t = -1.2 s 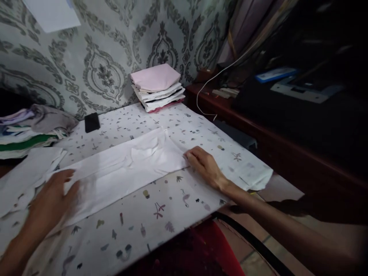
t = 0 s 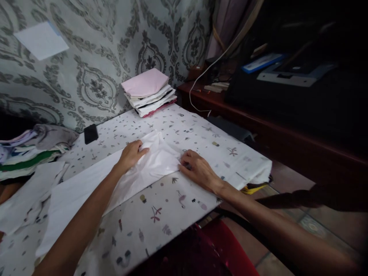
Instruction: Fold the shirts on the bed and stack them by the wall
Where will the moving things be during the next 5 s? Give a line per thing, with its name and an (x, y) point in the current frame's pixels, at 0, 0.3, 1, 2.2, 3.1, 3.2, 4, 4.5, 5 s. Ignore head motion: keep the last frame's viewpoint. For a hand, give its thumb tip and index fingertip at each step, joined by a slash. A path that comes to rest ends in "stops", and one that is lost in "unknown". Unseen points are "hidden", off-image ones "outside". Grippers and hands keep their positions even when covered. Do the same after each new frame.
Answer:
left hand: (147, 149)/(142, 151) (142, 147)/(138, 148) (140, 145)/(135, 150) (136, 144)/(134, 146) (144, 153)/(147, 148) (149, 158)/(151, 150) (100, 186)/(99, 172) (79, 208)/(82, 193) (22, 213)/(30, 210)
right hand: (180, 165)/(184, 169) (181, 164)/(185, 168) (180, 160)/(184, 164) (184, 160)/(185, 163) (186, 157)/(181, 156) (183, 161)/(176, 159) (131, 157)/(128, 150) (130, 161)/(129, 155) (120, 166)/(120, 161)

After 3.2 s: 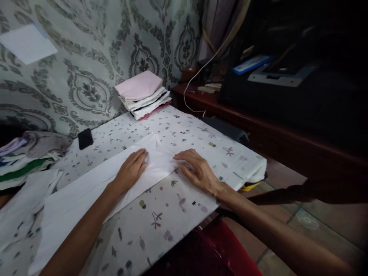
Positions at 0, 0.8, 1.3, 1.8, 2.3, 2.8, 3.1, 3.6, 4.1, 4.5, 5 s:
plain white shirt: (106, 184) (113, 186) (114, 186) (114, 187) (101, 187) (120, 179) (124, 179) (115, 179) (130, 174) stops
left hand: (146, 162)/(148, 153) (97, 193)/(95, 178) (75, 218)/(78, 202) (12, 228)/(21, 224) (36, 237)/(34, 242) (50, 199)/(46, 201) (49, 202)/(46, 201) (68, 167)/(69, 160) (104, 159)/(105, 157) (108, 160)/(109, 160) (104, 160)/(107, 157)
right hand: (181, 164)/(174, 162) (128, 161)/(125, 154) (127, 165)/(126, 159) (116, 171)/(117, 166) (57, 233)/(53, 239) outside/(43, 263) (46, 254)/(44, 257) (76, 215)/(83, 209) (115, 201)/(112, 195) (118, 205)/(111, 192) (120, 204)/(111, 191)

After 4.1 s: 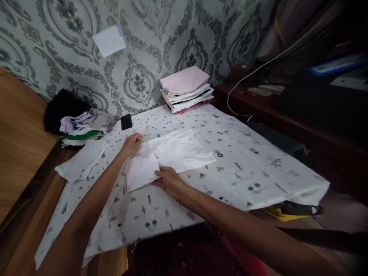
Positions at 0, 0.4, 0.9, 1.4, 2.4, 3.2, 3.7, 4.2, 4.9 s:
plain white shirt: (164, 157) (165, 156) (165, 156) (161, 155) (161, 160) (162, 161) (162, 157) (161, 156) (176, 155)
left hand: (143, 141)/(144, 139) (146, 142)/(147, 142) (144, 141)/(146, 139) (149, 167)/(148, 156) (128, 146)/(130, 145) (127, 146)/(131, 146) (152, 170)/(151, 159) (126, 164)/(123, 160) (181, 142)/(178, 132)
right hand: (152, 173)/(151, 168) (155, 177)/(150, 166) (157, 177)/(149, 165) (158, 166)/(155, 157) (150, 141)/(149, 142) (149, 141)/(147, 139) (145, 152)/(140, 153) (145, 160)/(140, 156) (191, 125)/(173, 127)

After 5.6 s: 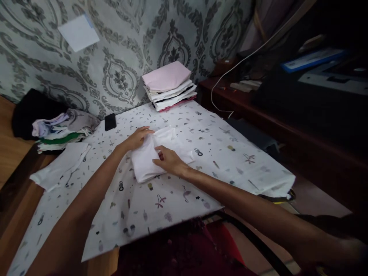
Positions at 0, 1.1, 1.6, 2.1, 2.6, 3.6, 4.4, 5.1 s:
plain white shirt: (156, 156) (166, 153) (169, 150) (166, 146) (167, 146) (162, 150) (164, 150) (168, 149)
left hand: (142, 138)/(152, 134) (163, 126)/(170, 125) (167, 132)/(170, 128) (162, 166)/(166, 169) (162, 171)/(168, 171) (142, 135)/(145, 134) (158, 148)/(157, 141) (153, 155)/(153, 154)
right hand: (153, 160)/(153, 149) (183, 150)/(184, 150) (188, 153)/(189, 151) (187, 152)/(188, 151) (177, 127)/(179, 130) (157, 144)/(159, 134) (161, 143)/(160, 137) (169, 130)/(167, 123)

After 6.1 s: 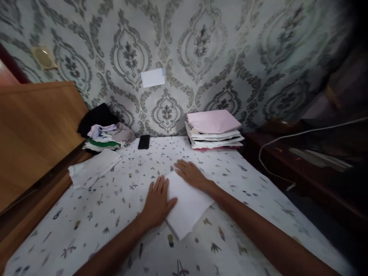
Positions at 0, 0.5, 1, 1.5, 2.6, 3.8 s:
plain white shirt: (184, 201) (179, 196) (182, 192) (223, 108) (209, 117) (204, 121)
white shirt with plaid letters: (94, 168) (94, 168) (94, 168) (94, 168) (95, 168) (119, 213)
left hand: (175, 198)/(169, 181) (157, 179)/(155, 179) (165, 189)/(161, 172) (201, 116)/(199, 104) (123, 163)/(124, 160) (115, 199)/(118, 199)
right hand: (176, 170)/(173, 166) (188, 171)/(190, 173) (199, 184)/(197, 183) (238, 108)/(235, 109) (205, 122)/(205, 119) (127, 194)/(119, 189)

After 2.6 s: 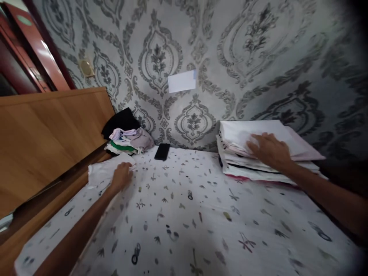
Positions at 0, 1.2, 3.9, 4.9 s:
white shirt with plaid letters: (108, 172) (131, 237) (142, 266) (143, 260)
left hand: (134, 174)/(135, 171) (102, 236)/(108, 233) (99, 190)/(103, 186) (105, 189)/(109, 189)
right hand: (249, 142)/(250, 137) (123, 223)/(117, 213) outside/(269, 273) (181, 250)/(186, 247)

